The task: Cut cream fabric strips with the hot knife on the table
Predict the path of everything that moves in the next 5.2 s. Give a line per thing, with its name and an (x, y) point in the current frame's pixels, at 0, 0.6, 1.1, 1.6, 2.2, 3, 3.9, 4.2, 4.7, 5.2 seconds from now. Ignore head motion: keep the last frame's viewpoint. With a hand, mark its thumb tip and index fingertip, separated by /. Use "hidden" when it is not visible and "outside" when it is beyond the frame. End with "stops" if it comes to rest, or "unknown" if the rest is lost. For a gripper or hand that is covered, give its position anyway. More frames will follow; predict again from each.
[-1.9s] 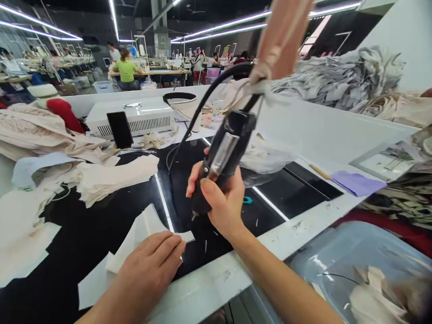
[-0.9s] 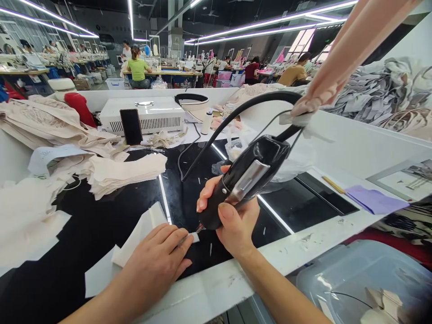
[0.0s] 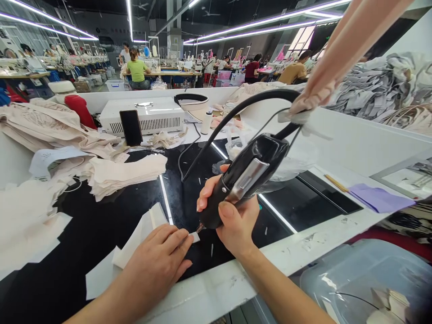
black hot knife cutter: (246, 178) (245, 179) (253, 184) (256, 185) (255, 185) (230, 173) (238, 175) (245, 173) (237, 173) (237, 183)
left hand: (189, 259)/(193, 238) (188, 258)/(193, 237) (188, 257)/(194, 237) (187, 257)/(191, 247) (183, 250)/(188, 241) stops
right hand: (218, 201)/(221, 183) (216, 196)/(221, 185) (225, 207)/(227, 177) (225, 210)/(229, 177) (225, 209)/(228, 175) (207, 193)/(211, 167) (212, 192)/(218, 170) (216, 191)/(222, 173) (213, 191)/(218, 171) (208, 207)/(212, 176)

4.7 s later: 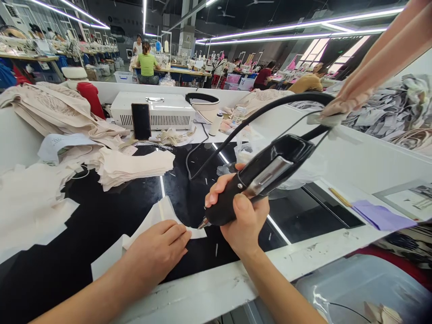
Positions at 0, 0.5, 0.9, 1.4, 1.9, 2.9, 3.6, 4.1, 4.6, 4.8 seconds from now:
black hot knife cutter: (261, 176) (261, 186) (281, 186) (272, 188) (256, 172) (213, 169) (218, 170) (215, 170) (216, 169) (217, 166)
cream fabric piece: (151, 221) (151, 222) (151, 222) (151, 222) (159, 230) (157, 250) (157, 255) stops
left hand: (187, 245)/(189, 237) (188, 245)/(192, 236) (187, 246)/(191, 240) (185, 245)/(191, 238) (156, 238)/(165, 240) (165, 232)/(174, 214) stops
right hand: (235, 192)/(238, 172) (230, 207)/(233, 177) (250, 205)/(250, 175) (240, 206)/(244, 178) (236, 182)/(235, 177) (196, 182)/(198, 172) (197, 182)/(202, 176) (193, 186)/(200, 177) (195, 181)/(200, 175) (196, 179)/(200, 172)

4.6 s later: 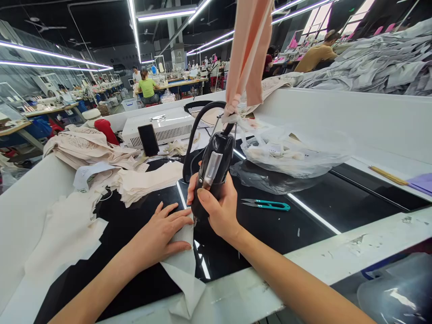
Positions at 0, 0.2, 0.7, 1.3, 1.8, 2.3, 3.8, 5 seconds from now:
black hot knife cutter: (213, 173) (213, 170) (213, 173) (217, 184) (214, 185) (214, 183) (253, 190) (197, 165)
cream fabric piece: (182, 266) (182, 267) (183, 269) (182, 268) (182, 269) (182, 271) (180, 257) (184, 257)
left hand: (187, 245)/(193, 225) (186, 245)/(192, 225) (186, 245)/(193, 225) (185, 245)/(194, 223) (184, 245)/(194, 220) (185, 244)/(192, 221) (179, 234)/(187, 229) (177, 235)/(188, 230)
right hand: (195, 187)/(202, 180) (195, 185)/(201, 178) (193, 189)/(200, 181) (200, 204)/(200, 189) (197, 203)/(196, 189) (197, 201)/(199, 187) (220, 212)/(225, 189) (175, 177)/(186, 165)

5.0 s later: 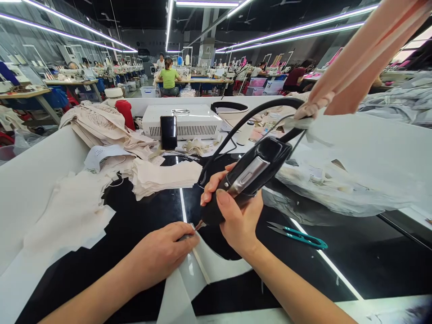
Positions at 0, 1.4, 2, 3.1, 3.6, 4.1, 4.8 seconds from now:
black hot knife cutter: (246, 178) (284, 202) (365, 227) (316, 219) (401, 250) (404, 249) (346, 237)
cream fabric piece: (193, 272) (189, 275) (191, 278) (196, 271) (206, 267) (201, 260) (197, 258)
left hand: (188, 245)/(200, 241) (186, 248)/(199, 245) (193, 247)/(202, 244) (196, 262)/(211, 262) (211, 270)/(219, 267) (209, 276)/(220, 273) (205, 273)/(221, 270)
right hand: (212, 186)/(226, 173) (230, 201)/(246, 188) (269, 220)/(283, 195) (235, 210)/(253, 203) (272, 235)/(298, 213) (267, 231)/(294, 215) (248, 221)/(267, 207)

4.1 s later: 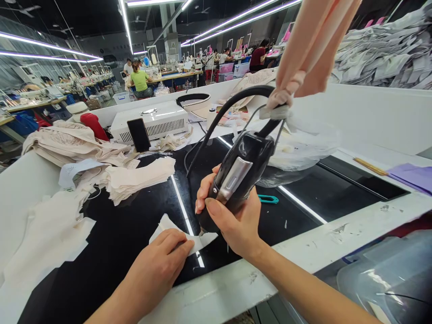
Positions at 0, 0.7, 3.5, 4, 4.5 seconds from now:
black hot knife cutter: (236, 178) (213, 181) (259, 147) stops
cream fabric piece: (179, 239) (175, 239) hidden hidden (135, 245)
right hand: (198, 196)/(217, 179) (186, 193)/(202, 178) unknown

